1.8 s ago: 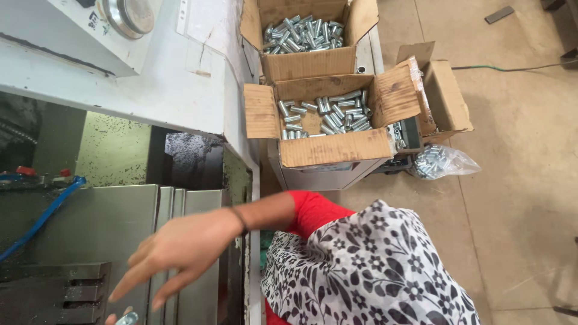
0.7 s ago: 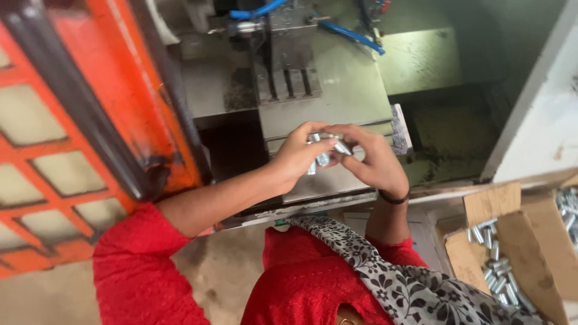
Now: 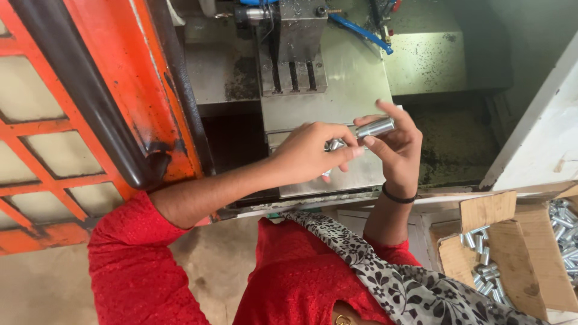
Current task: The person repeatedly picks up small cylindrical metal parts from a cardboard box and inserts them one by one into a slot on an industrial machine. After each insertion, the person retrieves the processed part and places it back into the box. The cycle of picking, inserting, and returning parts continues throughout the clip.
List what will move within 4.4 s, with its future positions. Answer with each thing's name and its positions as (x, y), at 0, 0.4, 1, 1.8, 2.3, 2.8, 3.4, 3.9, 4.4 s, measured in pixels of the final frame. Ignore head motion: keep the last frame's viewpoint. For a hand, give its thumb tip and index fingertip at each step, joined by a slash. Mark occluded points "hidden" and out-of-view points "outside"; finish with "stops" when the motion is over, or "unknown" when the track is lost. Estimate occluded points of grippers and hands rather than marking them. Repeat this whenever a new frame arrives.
small cylindrical metal sleeve: (375, 128) (367, 132) (373, 126) (322, 99) (243, 20) outside outside hidden hidden
small cylindrical metal sleeve: (333, 144) (334, 139) (330, 130) (345, 126) (337, 100) (339, 98) (341, 100) (346, 105) (345, 108)
left hand: (356, 149)/(351, 149) (358, 145)/(339, 139) (343, 113)/(345, 112) (351, 110)/(350, 119) (335, 90)/(340, 86) (338, 86)/(342, 85) (340, 88)/(344, 89) (345, 92)/(348, 93) (345, 95)/(349, 97)
right hand: (365, 139)/(380, 104) (360, 142)/(365, 124) (369, 130)/(374, 114) (339, 104)/(323, 101) (249, 20)/(251, 18) outside outside outside outside

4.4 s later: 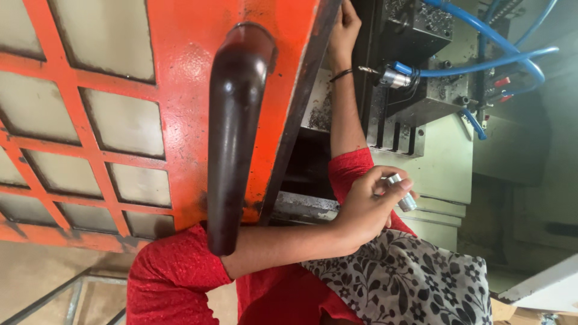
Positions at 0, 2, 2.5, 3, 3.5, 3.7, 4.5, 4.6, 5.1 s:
small cylindrical metal sleeve: (401, 192) (345, 188) (339, 183) (343, 188) (357, 200) (371, 206) (415, 208) (427, 204) (447, 210)
small cylindrical metal sleeve: hidden (318, 208) (313, 201) (315, 205) (327, 213) (333, 222) (367, 219) (372, 218) (365, 210)
left hand: (407, 182)/(407, 181) (350, 177)/(355, 174) (344, 171)/(349, 169) (347, 176)/(350, 174) (364, 190)/(365, 186) (374, 197)/(373, 196) (385, 219)/(392, 186) (388, 216)/(392, 185) (381, 218)/(384, 188)

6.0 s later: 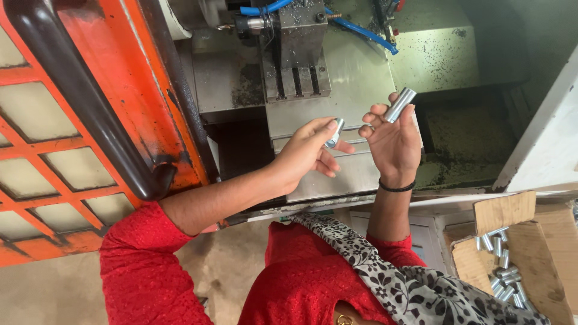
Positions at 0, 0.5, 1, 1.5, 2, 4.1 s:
small cylindrical metal sleeve: (399, 106) (375, 120) (369, 122) (287, 113) hidden hidden
small cylindrical metal sleeve: (334, 133) (332, 133) (332, 119) (348, 113) (339, 90) (342, 103)
left hand: (333, 124)/(340, 124) (335, 131)/(337, 126) (335, 116)/(334, 111) (353, 107)/(350, 101) (341, 86)/(339, 76) (342, 100)/(342, 95)
right hand: (413, 108)/(393, 96) (381, 126)/(369, 115) (380, 124)/(365, 116) (291, 117)/(291, 102) outside outside

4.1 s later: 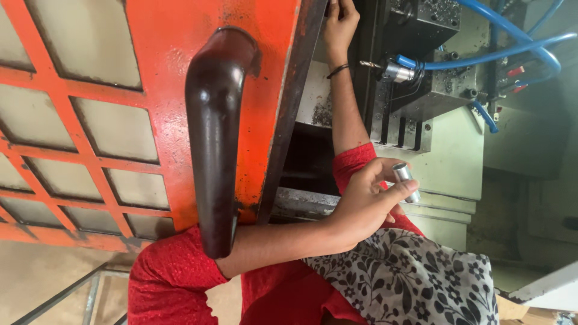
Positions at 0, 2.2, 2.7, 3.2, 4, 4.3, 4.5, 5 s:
small cylindrical metal sleeve: (406, 183) (316, 191) (328, 195) (342, 200) (409, 190) (413, 184) (412, 181) (408, 181)
left hand: (411, 185)/(407, 172) (328, 184)/(336, 177) unknown
right hand: outside outside (331, 238)/(342, 228) (369, 249)/(378, 228) (399, 203)/(406, 187) (402, 192)/(409, 177) (403, 189)/(408, 173) (400, 189)/(406, 173)

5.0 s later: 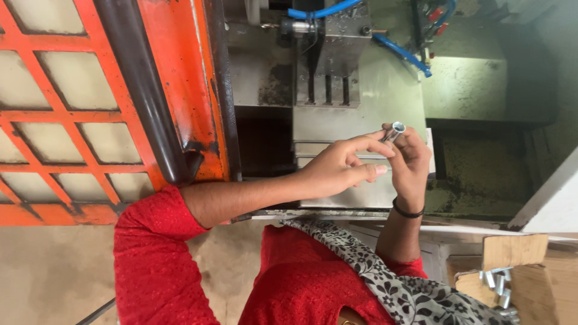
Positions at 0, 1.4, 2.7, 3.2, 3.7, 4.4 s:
small cylindrical metal sleeve: (392, 134) (362, 149) hidden (291, 22) (282, 4) outside
left hand: (382, 168)/(392, 155) (374, 155)/(369, 144) (396, 165)/(394, 155) (388, 164)/(387, 155) (383, 162)/(385, 156) (368, 146)/(372, 142)
right hand: (387, 143)/(388, 126) (363, 155)/(367, 144) unknown

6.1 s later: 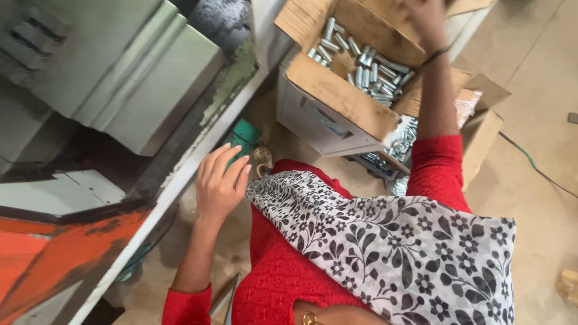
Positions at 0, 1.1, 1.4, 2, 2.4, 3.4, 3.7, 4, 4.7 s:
left hand: (247, 165)/(245, 158) (358, 96)/(360, 87) (348, 75)/(357, 59) (336, 89)/(343, 78) (347, 85)/(347, 77) (345, 91)/(352, 74) (349, 90)/(354, 79) (353, 88)/(358, 72) (357, 85)/(365, 70)
right hand: outside (344, 94)/(359, 71) (332, 99)/(350, 76) (332, 98)/(352, 79) (336, 94)/(354, 78) (334, 90)/(351, 74) (335, 94)/(348, 77) (338, 91)/(351, 74) (345, 91)/(360, 73)

